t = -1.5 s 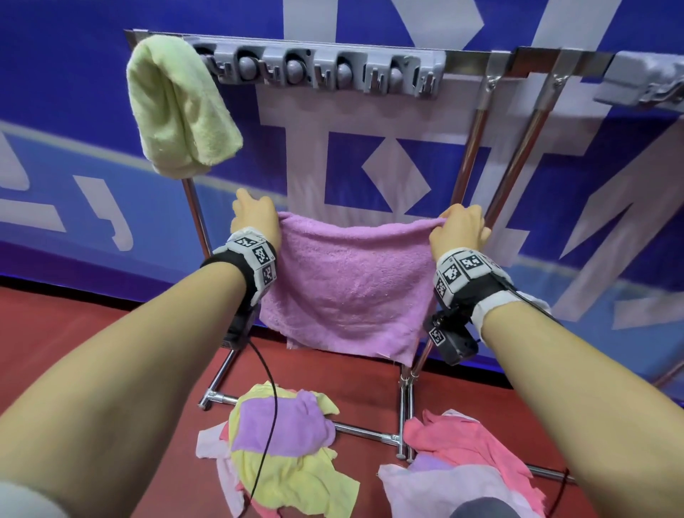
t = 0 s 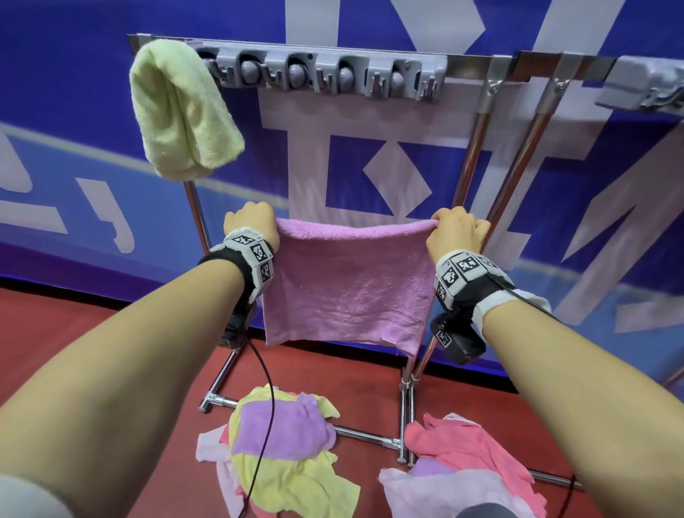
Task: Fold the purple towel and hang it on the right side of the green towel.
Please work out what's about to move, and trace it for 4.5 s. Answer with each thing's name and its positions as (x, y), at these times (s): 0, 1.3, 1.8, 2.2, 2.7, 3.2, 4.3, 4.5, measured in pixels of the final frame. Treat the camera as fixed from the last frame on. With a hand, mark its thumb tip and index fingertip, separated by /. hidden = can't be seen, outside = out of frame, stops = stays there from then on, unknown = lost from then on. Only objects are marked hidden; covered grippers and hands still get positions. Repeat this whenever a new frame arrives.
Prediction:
purple towel: (348, 283) (357, 275) (367, 281) (368, 276) (382, 267) (356, 265) (363, 278) (374, 271)
left hand: (260, 229)/(262, 225) (358, 200)/(366, 199) (380, 203)/(372, 174) (374, 222)/(367, 198) (340, 227)/(344, 219) (324, 195)/(333, 188) (341, 197)/(359, 200) (353, 193)/(372, 194)
right hand: (446, 228)/(434, 223) (380, 200)/(374, 198) (379, 206)/(374, 192) (394, 196)/(397, 192) (416, 190)/(424, 187) (406, 202)/(408, 205) (400, 216)/(366, 218) (401, 220)/(371, 216)

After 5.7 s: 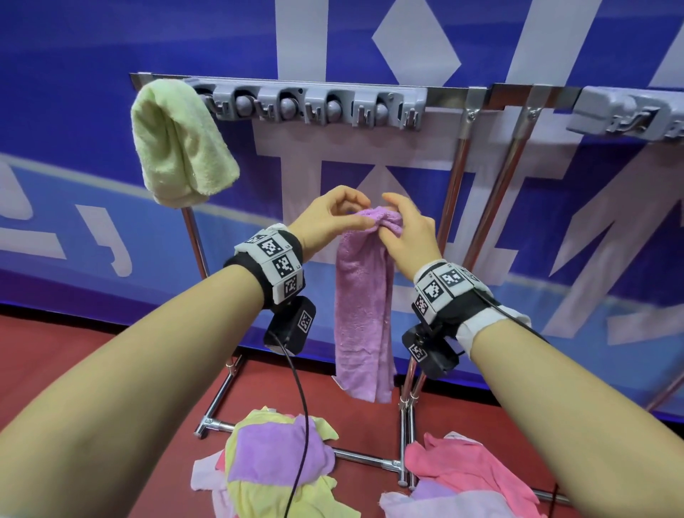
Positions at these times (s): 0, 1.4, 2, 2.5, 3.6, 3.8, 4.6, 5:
purple towel: (364, 304) (351, 225) (317, 192) (296, 221) (215, 113) (217, 101) (222, 114) (224, 138)
left hand: (371, 227)/(369, 206) (334, 220)/(334, 214) (298, 206)/(293, 183) (272, 167)/(274, 152) (180, 98)/(180, 78) (184, 106)/(182, 86) (186, 117)/(194, 109) (201, 123)/(208, 94)
right hand: (378, 225)/(381, 197) (398, 215)/(404, 163) (344, 194)/(333, 178) (300, 195)/(309, 163) (233, 105)/(220, 93) (237, 91)/(224, 74) (238, 114)/(226, 108) (245, 149)/(228, 109)

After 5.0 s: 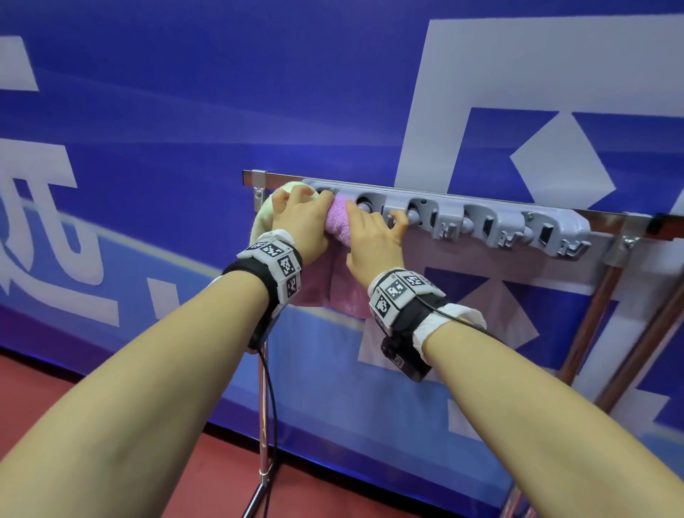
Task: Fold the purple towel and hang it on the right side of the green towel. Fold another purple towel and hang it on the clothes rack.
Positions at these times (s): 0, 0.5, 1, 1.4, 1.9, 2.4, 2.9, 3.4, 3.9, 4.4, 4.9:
left hand: (321, 230)/(331, 200) (317, 233)/(323, 203) (313, 228)/(319, 207) (324, 249)/(325, 206) (364, 367)/(357, 364) (337, 517)/outside outside outside (387, 456)/(381, 453) (427, 395)/(418, 385) (497, 459)/(463, 440)
right hand: (363, 259)/(351, 217) (347, 250)/(354, 203) (353, 244)/(348, 202) (359, 246)/(356, 228) (403, 372)/(394, 369) (372, 510)/(365, 511) outside outside (433, 468)/(429, 458) (483, 412)/(475, 408) (508, 375)/(499, 375)

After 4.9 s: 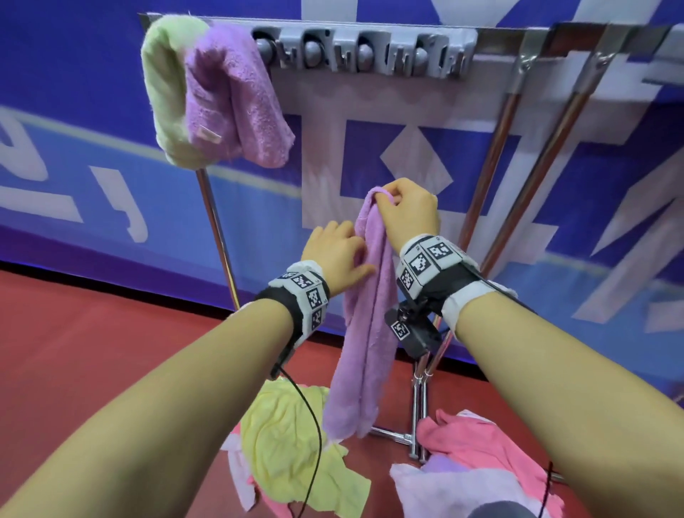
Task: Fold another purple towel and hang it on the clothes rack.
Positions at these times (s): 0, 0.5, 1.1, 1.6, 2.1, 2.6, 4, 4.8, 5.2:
purple towel: (366, 315) (349, 271) (355, 291) (360, 288) (351, 283) (356, 287) (366, 281) (360, 298) (364, 281)
left hand: (376, 260)/(357, 254) (339, 178)/(334, 185) (337, 186)/(330, 184) (305, 222)/(315, 215) (318, 207)/(304, 203) (337, 216)/(343, 200) (365, 214)/(363, 224) (334, 210)/(348, 205) (366, 195)/(364, 201)
right hand: (385, 190)/(380, 194) (373, 248)/(387, 234) (406, 215)/(398, 223) (426, 232)/(416, 232) (428, 228)/(417, 211) (363, 211)/(358, 217) (393, 215)/(385, 211) (410, 224)/(399, 208) (387, 208)/(391, 191)

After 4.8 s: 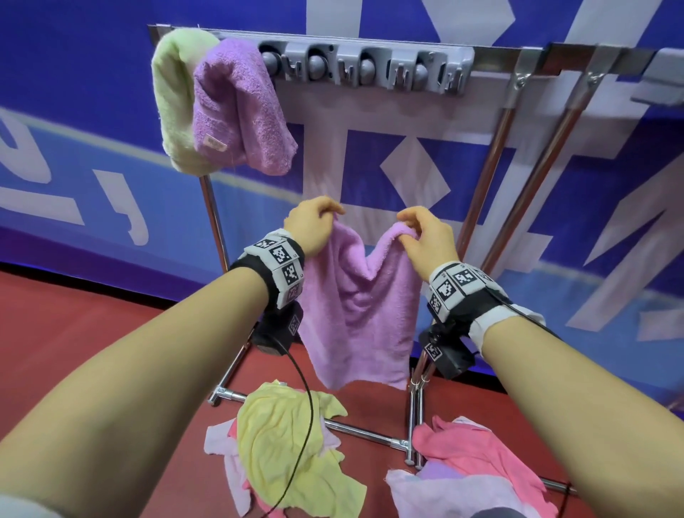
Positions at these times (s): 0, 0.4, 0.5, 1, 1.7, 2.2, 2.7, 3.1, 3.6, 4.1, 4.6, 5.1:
purple towel: (360, 304) (364, 288) (357, 288) (352, 277) (356, 292) (360, 276) (354, 293) (351, 278) (351, 278) (355, 281) (365, 281) (372, 298)
left hand: (335, 218)/(349, 214) (367, 204)/(365, 210) (360, 195)/(360, 205) (343, 189)/(347, 188) (280, 189)/(301, 181) (271, 186)/(271, 161) (256, 206)/(249, 192) (262, 205)/(257, 195) (252, 199)/(253, 195) (258, 195)/(267, 189) (355, 189)/(366, 181) (381, 198)/(388, 183)
right hand: (409, 233)/(398, 217) (387, 217)/(391, 201) (387, 227)/(399, 223) (394, 208)/(402, 216) (444, 203)/(454, 207) (463, 207)/(457, 174) (462, 212)/(446, 207) (463, 211)/(442, 202) (461, 204)/(441, 202) (449, 221)/(418, 216) (389, 199)/(379, 196) (383, 202)/(394, 183)

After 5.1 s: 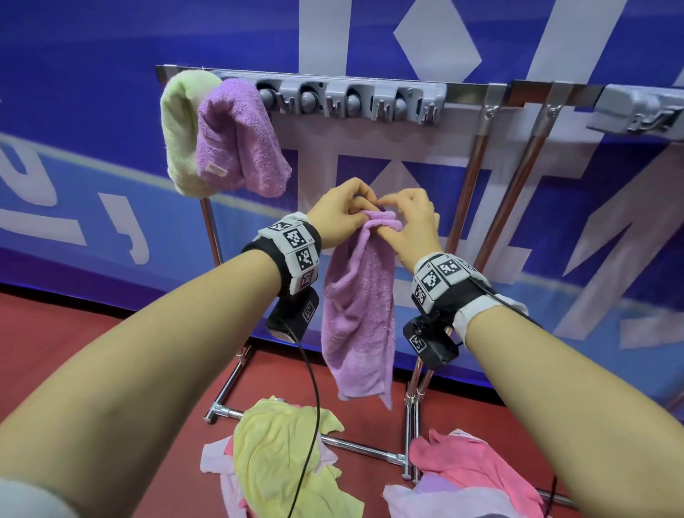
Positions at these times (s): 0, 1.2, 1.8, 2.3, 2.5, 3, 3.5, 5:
purple towel: (360, 308) (377, 289) (348, 301) (350, 333) (351, 338) (349, 323) (351, 343) (354, 310)
left hand: (366, 216)/(372, 203) (346, 251)/(346, 248) (327, 229)/(334, 225) (317, 262)/(327, 262) (321, 258)/(331, 262) (353, 268)/(348, 256) (352, 257)/(351, 252) (357, 283)/(352, 261)
right hand: (368, 220)/(377, 203) (409, 213)/(418, 225) (404, 239)/(391, 242) (390, 284)/(350, 276) (383, 277)/(342, 277) (362, 270)/(358, 259) (361, 263)/(363, 263) (373, 227)/(376, 225)

